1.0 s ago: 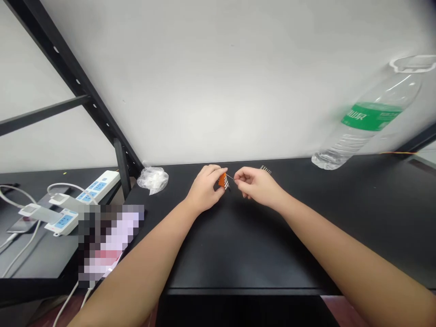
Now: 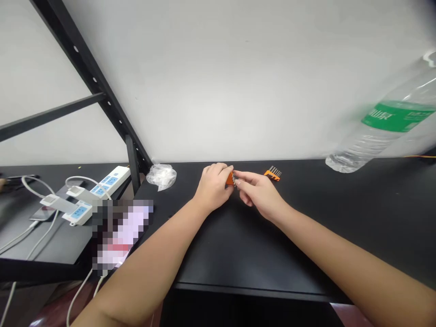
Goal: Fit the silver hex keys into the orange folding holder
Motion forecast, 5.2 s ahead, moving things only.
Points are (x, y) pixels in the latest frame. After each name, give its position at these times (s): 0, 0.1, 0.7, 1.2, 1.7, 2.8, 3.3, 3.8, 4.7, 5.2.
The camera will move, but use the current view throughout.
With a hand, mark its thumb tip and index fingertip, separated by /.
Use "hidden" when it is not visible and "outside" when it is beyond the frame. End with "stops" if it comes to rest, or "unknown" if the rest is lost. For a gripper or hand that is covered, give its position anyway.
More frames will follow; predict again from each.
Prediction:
orange holder with hex keys: (230, 179) (231, 179) (222, 180) (217, 177) stops
orange hex key holder: (272, 175) (272, 175) (268, 171) (256, 177) (240, 184) (242, 186) (238, 191) stops
bunch of silver hex keys: (275, 171) (275, 171) hidden hidden (245, 183) (248, 176) (256, 180) (263, 187) (271, 185) (271, 187)
left hand: (230, 183)/(235, 169) (229, 184)/(234, 169) (225, 184)/(225, 171) (219, 179)/(224, 169) (248, 194)/(246, 185) (249, 194)/(243, 194) (243, 200)/(234, 200) stops
right hand: (237, 180)/(231, 173) (236, 183)/(229, 172) (269, 171)/(268, 169) (253, 180)/(255, 181) (242, 172)/(242, 180) (250, 163)/(254, 175) (254, 165)/(262, 172) (251, 174)/(260, 179) (264, 173)/(265, 176) (263, 179)/(263, 175)

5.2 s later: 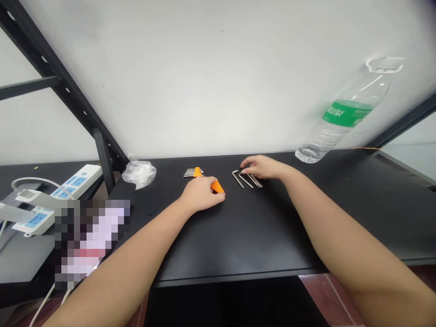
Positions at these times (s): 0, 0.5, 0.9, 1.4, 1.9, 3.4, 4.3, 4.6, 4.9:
bunch of silver hex keys: (249, 180) (250, 179) (251, 178) (251, 178) (251, 178) (251, 178) (238, 179) (230, 180) (233, 179)
large silver hex key: (237, 179) (237, 179) (237, 179) (237, 179) (237, 179) (237, 179) (236, 179) (228, 179) (226, 180)
right hand: (242, 173)/(242, 169) (248, 170)/(249, 165) (260, 167)/(262, 165) (264, 178)/(265, 179) (264, 178)/(263, 179) (268, 174)/(266, 175) (243, 179)/(246, 177) (231, 177)/(237, 177) (244, 176)/(238, 173)

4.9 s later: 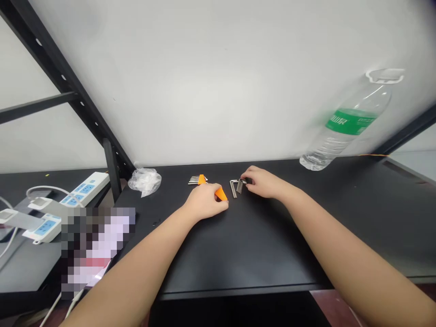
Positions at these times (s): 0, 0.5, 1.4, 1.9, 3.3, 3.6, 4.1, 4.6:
orange hex key holder: (221, 194) (206, 181) (214, 186) (214, 189) (215, 183) (218, 186) (219, 190) (217, 187)
large silver hex key: (233, 189) (233, 189) (233, 189) (228, 180) (225, 175) (226, 178) (222, 181) hidden
left hand: (224, 203)/(217, 202) (212, 187)/(209, 182) (217, 195)/(218, 182) (217, 198)/(220, 183) (221, 193)/(220, 180) (223, 197)/(223, 182) (221, 199)/(225, 184) (220, 196)/(226, 176)
right hand: (248, 184)/(242, 181) (241, 186)/(234, 181) (243, 184)/(238, 183) (240, 176)/(232, 176) (242, 175)/(234, 178) (239, 179)/(230, 181) (229, 183)/(222, 185) (237, 179)/(231, 181)

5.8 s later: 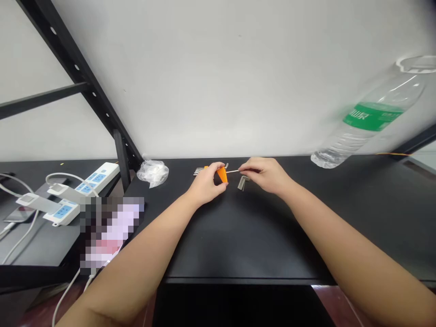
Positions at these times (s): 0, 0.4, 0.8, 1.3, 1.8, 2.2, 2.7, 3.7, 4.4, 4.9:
silver hex key: hidden hidden hidden hidden hidden hidden (247, 178) (233, 170) (231, 173) (231, 176)
right hand: (245, 173)/(239, 174) (247, 172)/(240, 174) (247, 174)/(237, 177) (238, 176)/(233, 174) (235, 178)/(230, 181) (248, 173)/(243, 174) (256, 178)/(254, 177) (241, 173)/(238, 174) (243, 172)/(240, 175) (237, 178)/(231, 180)

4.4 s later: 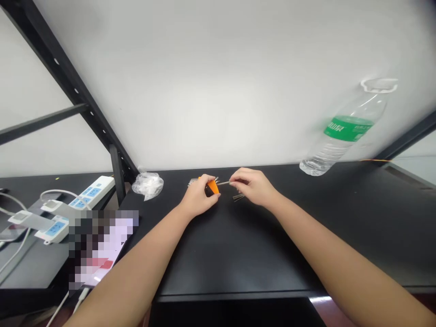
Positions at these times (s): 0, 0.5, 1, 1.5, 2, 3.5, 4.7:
silver hex key: hidden hidden hidden (241, 192) (231, 186) hidden hidden
right hand: (235, 182)/(232, 185) (229, 188)/(224, 189) (247, 185)/(244, 186) (252, 191)/(249, 193) (242, 185)/(240, 187) (243, 189)/(241, 192) (239, 187)/(238, 189)

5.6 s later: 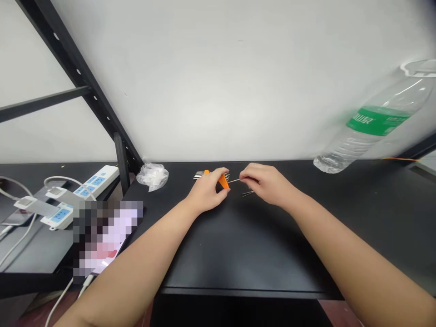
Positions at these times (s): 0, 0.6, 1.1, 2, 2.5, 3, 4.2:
small silver hex key: hidden hidden hidden (249, 191) (235, 185) (233, 185) (229, 182)
right hand: (246, 179)/(240, 184) (238, 185)/(229, 186) (236, 187)/(228, 191) (261, 193)/(259, 194) (249, 188)/(246, 189) (245, 186)/(242, 191) (233, 183)/(228, 184)

